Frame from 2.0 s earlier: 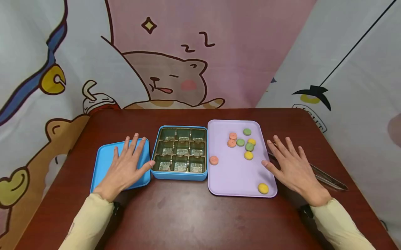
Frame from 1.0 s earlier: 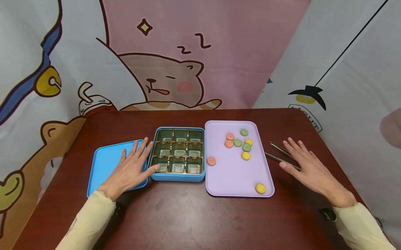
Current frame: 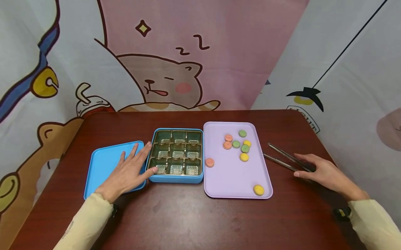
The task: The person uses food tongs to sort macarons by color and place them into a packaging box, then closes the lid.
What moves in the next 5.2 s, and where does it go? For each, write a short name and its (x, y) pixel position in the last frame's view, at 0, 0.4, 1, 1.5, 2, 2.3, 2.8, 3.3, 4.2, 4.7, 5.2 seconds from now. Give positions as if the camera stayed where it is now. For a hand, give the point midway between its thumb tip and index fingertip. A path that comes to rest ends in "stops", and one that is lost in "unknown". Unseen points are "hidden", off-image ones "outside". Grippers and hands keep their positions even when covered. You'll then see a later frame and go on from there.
metal food tongs: (301, 168) (301, 168) (301, 162) (284, 162) (265, 163) (253, 163) (247, 164) (245, 163) (245, 164) (239, 159) (217, 161)
pink macaron: (209, 162) (209, 162) (209, 162) (209, 162) (209, 162) (209, 162) (209, 162) (209, 162) (211, 161) (203, 154) (182, 161)
right hand: (300, 164) (300, 167) (303, 162) (286, 163) (268, 165) (259, 165) (251, 165) (249, 166) (249, 165) (245, 162) (223, 164)

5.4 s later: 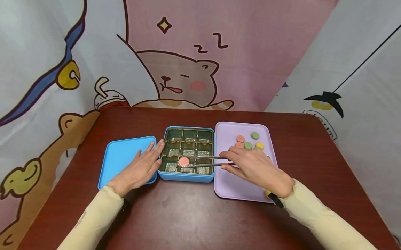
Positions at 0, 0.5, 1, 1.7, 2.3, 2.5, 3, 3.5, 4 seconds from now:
metal food tongs: (222, 161) (209, 158) (206, 157) (207, 158) (216, 155) (217, 155) (239, 149) (265, 147) (274, 156)
pink macaron: (184, 162) (172, 163) (170, 161) (171, 167) stops
right hand: (226, 164) (212, 161) (210, 161) (211, 161) (221, 156) (222, 156) (247, 153) (274, 153) (283, 160)

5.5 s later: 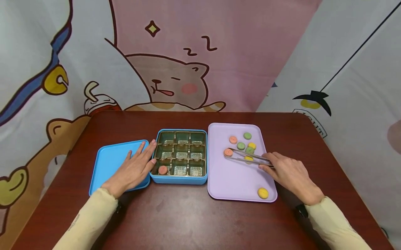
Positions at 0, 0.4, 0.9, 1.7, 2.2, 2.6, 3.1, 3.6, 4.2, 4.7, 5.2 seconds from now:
metal food tongs: (261, 160) (261, 161) (264, 159) (238, 154) (216, 151) (206, 147) (200, 146) (200, 146) (199, 146) (208, 145) (239, 142)
pink macaron: (228, 152) (228, 153) (229, 148) (199, 148) (178, 150) (170, 147) (166, 148) (167, 149) (165, 156) stops
right hand: (267, 165) (266, 165) (268, 162) (242, 157) (219, 155) (209, 149) (205, 150) (204, 150) (203, 148) (214, 148) (247, 146)

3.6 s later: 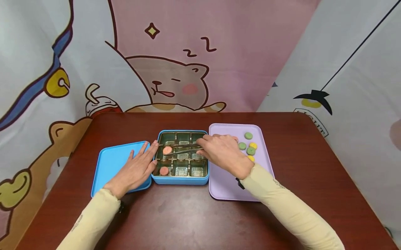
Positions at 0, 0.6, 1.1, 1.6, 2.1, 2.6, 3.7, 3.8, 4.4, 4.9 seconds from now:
metal food tongs: (200, 147) (199, 146) (208, 146) (239, 143) (257, 145) (266, 149) (263, 152) (263, 153) (261, 156) (262, 157)
pink macaron: (233, 140) (233, 140) (233, 140) (233, 140) (233, 140) (233, 140) (231, 143) (230, 145) (227, 148) (227, 149)
right hand: (204, 150) (203, 149) (214, 148) (247, 147) (265, 149) (271, 152) (269, 155) (269, 157) (266, 160) (266, 160)

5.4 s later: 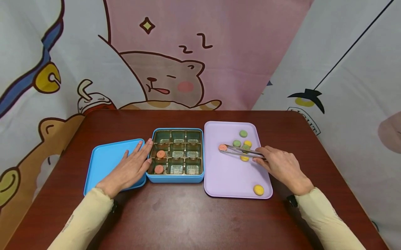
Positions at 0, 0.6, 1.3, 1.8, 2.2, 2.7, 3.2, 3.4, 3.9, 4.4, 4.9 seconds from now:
metal food tongs: (256, 155) (256, 155) (251, 152) (243, 150) (238, 148) (223, 145) (210, 142) (206, 140) (201, 137) (199, 137) (199, 135)
pink macaron: (223, 147) (221, 145) (215, 143) (206, 141) (201, 140) (185, 139) (172, 139) (168, 138) (165, 136) stops
right hand: (261, 158) (260, 158) (256, 156) (248, 152) (243, 151) (227, 150) (213, 144) (208, 143) (203, 139) stops

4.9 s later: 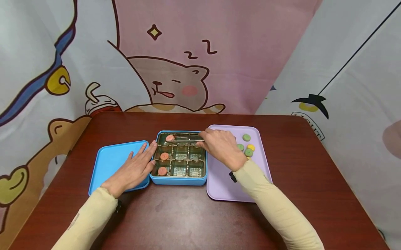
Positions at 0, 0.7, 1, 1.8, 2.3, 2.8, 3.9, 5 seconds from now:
metal food tongs: (202, 138) (198, 138) (203, 137) (239, 137) (263, 137) (277, 147) (277, 149) (276, 150)
right hand: (203, 141) (200, 141) (205, 140) (246, 142) (271, 142) (283, 151) (281, 152) (280, 152)

